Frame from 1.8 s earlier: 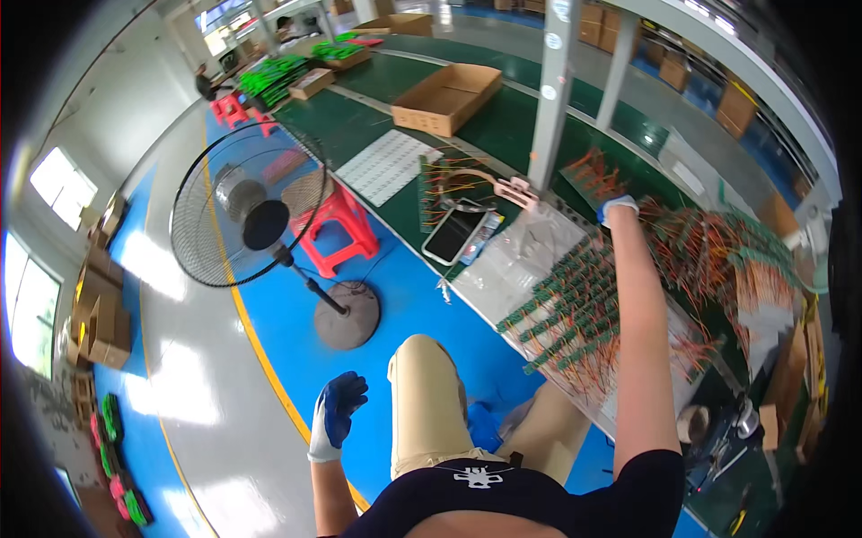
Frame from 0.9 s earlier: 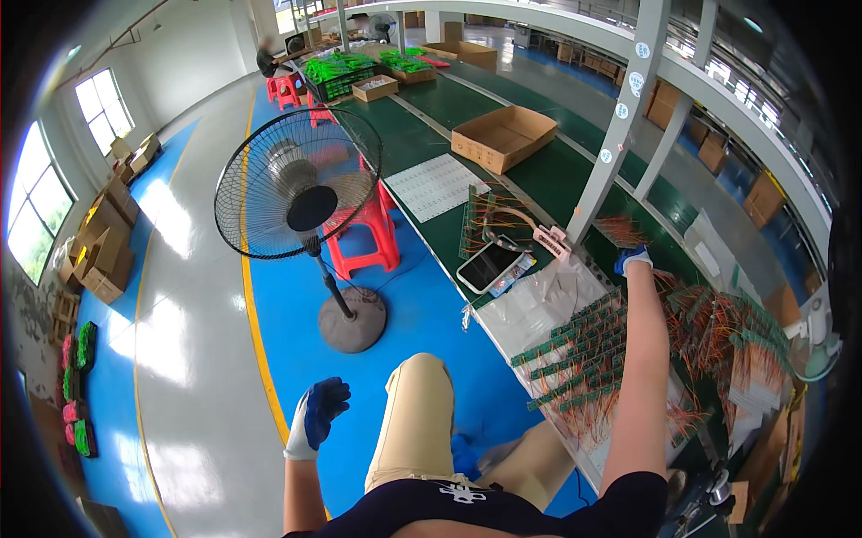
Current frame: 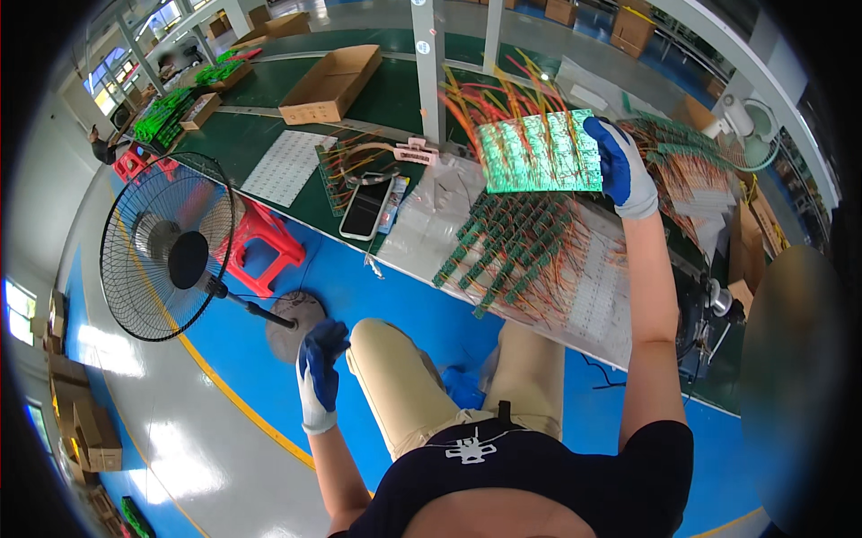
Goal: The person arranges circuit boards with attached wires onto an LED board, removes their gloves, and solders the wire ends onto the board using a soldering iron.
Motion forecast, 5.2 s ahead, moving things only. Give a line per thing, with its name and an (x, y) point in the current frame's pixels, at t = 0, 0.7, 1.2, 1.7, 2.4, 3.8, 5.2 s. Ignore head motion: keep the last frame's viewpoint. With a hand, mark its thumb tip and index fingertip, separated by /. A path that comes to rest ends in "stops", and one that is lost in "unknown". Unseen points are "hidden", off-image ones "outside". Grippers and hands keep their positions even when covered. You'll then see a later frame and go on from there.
green circuit board panel with wires: (539, 152) (477, 329) (463, 308) (455, 299) (389, 331) (466, 298) (426, 287)
left hand: (314, 346)/(329, 325) (456, 303)/(465, 292) (445, 304)/(448, 283) (438, 289)/(435, 282) (339, 326)/(352, 322) (435, 301)/(441, 279) (401, 282)/(400, 275)
right hand: (593, 132)/(585, 125) (503, 228)/(476, 224) (476, 284)/(461, 262) (459, 275)/(450, 254) (567, 156)/(557, 165) (476, 290)/(457, 262) (454, 293)/(460, 276)

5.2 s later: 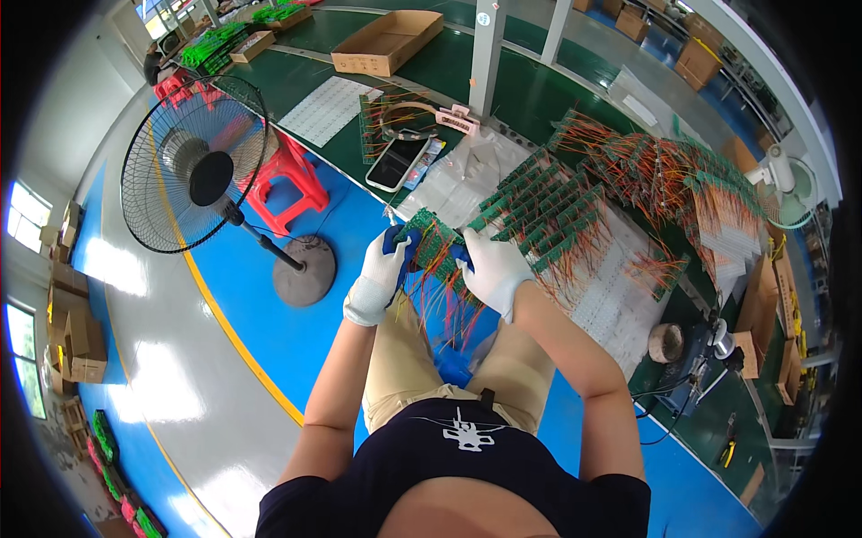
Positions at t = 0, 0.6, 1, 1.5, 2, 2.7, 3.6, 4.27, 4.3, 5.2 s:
green circuit board panel with wires: (434, 247) (398, 262) (349, 304) (351, 322) (441, 253) (478, 264) (481, 275) (464, 263) (464, 263) (439, 238)
narrow green circuit board section with wires: hidden (538, 211) (559, 115) (562, 128) (562, 128) (562, 128) (562, 128) (562, 128) (562, 128) hidden
left hand: (410, 237)/(411, 231) (347, 245)/(359, 242) (302, 289)/(318, 292) (306, 302)/(323, 298) (404, 244)/(420, 234) (437, 263)/(444, 248) (428, 259)/(437, 231) (450, 269)/(450, 247) (449, 269)/(447, 247) (430, 240)/(426, 228)
right hand: (461, 259)/(470, 244) (535, 218)/(533, 203) (576, 136)/(566, 130) (576, 91)/(558, 78) (445, 262)/(428, 214) (487, 246)/(482, 226) (481, 262)/(478, 250) (470, 261)/(469, 246) (467, 261)/(468, 247) (447, 235)/(453, 224)

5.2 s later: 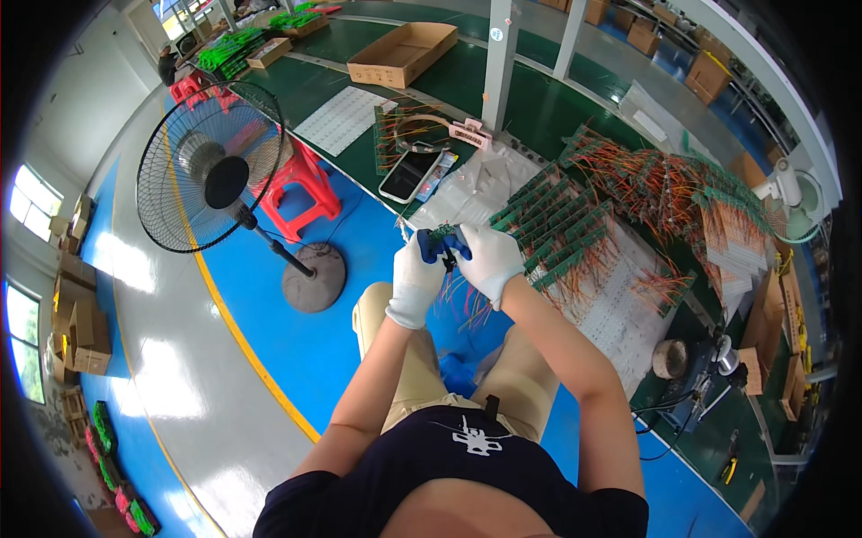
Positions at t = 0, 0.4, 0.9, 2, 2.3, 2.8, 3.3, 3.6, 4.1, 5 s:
green circuit board panel with wires: (448, 250) (479, 261) (490, 255) (486, 240) (478, 243) (467, 235) (461, 227) (483, 232) (477, 210) (470, 179)
left hand: (440, 252)/(437, 240) (469, 261)/(466, 239) (473, 255)/(473, 251) (464, 252)/(469, 238) (468, 256)/(464, 239) (465, 252)/(463, 235) (456, 247)/(450, 233) (470, 259)/(468, 241) (471, 241)/(467, 223) (479, 228)/(475, 212)
right hand: (457, 248)/(463, 238) (468, 239)/(465, 227) (497, 253)/(495, 234) (491, 227)/(485, 219) (492, 243)/(490, 225) (480, 252)/(486, 238) (475, 239)/(480, 229) (499, 230)/(492, 215) (486, 239)/(494, 234) (558, 215)/(555, 198)

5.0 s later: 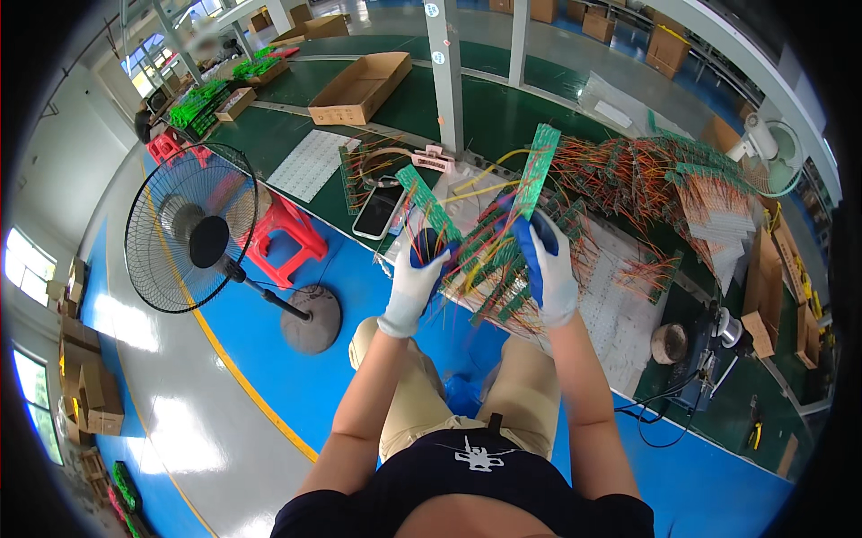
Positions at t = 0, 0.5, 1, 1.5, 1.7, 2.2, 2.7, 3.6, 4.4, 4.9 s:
green circuit board panel with wires: (430, 206) (458, 273) (476, 323) (451, 310) (499, 282) (548, 181) (559, 132) stops
left hand: (449, 252)/(443, 236) (477, 347)/(472, 297) (434, 341)/(436, 297) (404, 325)/(412, 289) (424, 293)/(407, 241) (435, 227)/(445, 233) (437, 221)/(450, 231) (429, 223)/(442, 232) (417, 212)/(433, 223) (511, 200)/(514, 188)
right hand: (520, 225)/(517, 208) (492, 323)/(491, 282) (495, 356)/(496, 275) (510, 352)/(487, 319) (543, 328)/(540, 291) (585, 212)/(575, 204) (552, 127)/(537, 123) (533, 151)/(533, 153) (575, 192)/(579, 206) (571, 427)/(589, 402)

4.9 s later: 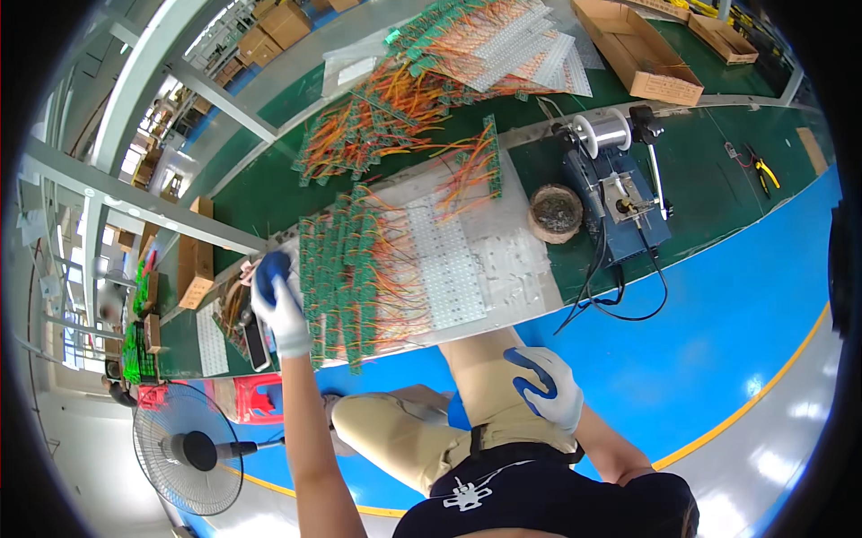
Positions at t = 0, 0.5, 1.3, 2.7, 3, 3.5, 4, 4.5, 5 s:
green circuit board strip with red and yellow wires: (492, 156) (480, 138) (482, 146) (264, 340) (270, 363) (281, 358) (272, 383) (262, 372) (266, 317)
small single circuit board with wires: hidden hidden hidden (464, 148) (467, 144) (448, 121) (405, 149) (385, 186) (448, 237)
left hand: (279, 271)/(277, 257) (489, 162)/(467, 160) (491, 187)/(464, 181) (279, 375)/(281, 366) (281, 396)/(284, 383) (294, 389)/(288, 377) (294, 408)/(286, 399) (278, 397)/(271, 387) (292, 365)/(271, 340)
right hand: (513, 389)/(511, 353) (554, 395)/(547, 370) (568, 392)/(566, 372) (469, 159)/(479, 130) (477, 152)/(482, 126) (472, 129)/(470, 108) (445, 146)/(445, 124) (389, 208)/(387, 167) (466, 285)/(474, 190)

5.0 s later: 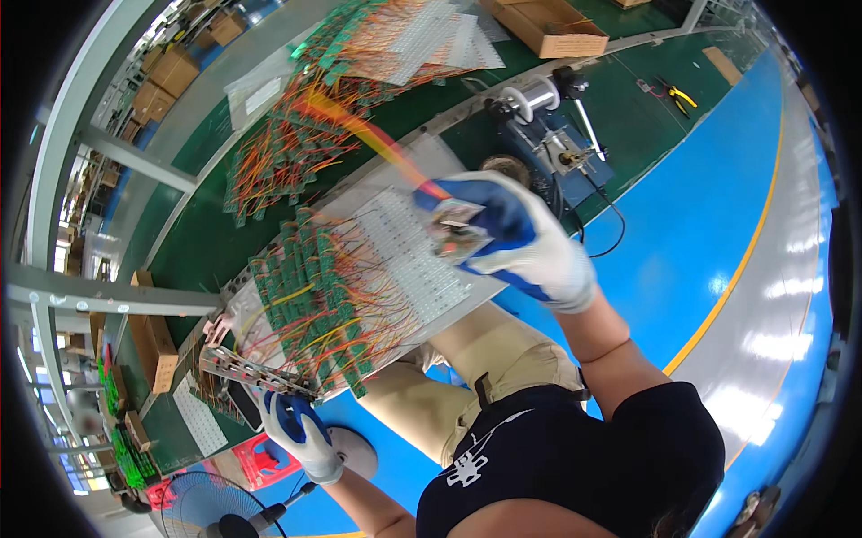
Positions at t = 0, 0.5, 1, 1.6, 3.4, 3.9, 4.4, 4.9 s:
green circuit board strip with red and yellow wires: (256, 374) (310, 321) (323, 338) (567, 287) (604, 106) (616, 105) (593, 104) (593, 104)
small single circuit board with wires: (455, 229) (616, 107) (585, 109) (585, 109) hidden hidden hidden hidden
left hand: (299, 413)/(269, 396) (346, 371)/(320, 341) (368, 382)/(335, 353) (570, 325)/(570, 302) (441, 363)/(497, 349) (417, 381)/(460, 367) (416, 392)/(417, 347) (331, 470)/(341, 447)
right hand: (476, 269)/(450, 180) (607, 121)/(612, 95) (580, 116)/(595, 78) (622, 242)/(554, 243) (614, 92)/(610, 89) (620, 92)/(629, 109) (592, 230)/(489, 231) (360, 444)/(341, 466)

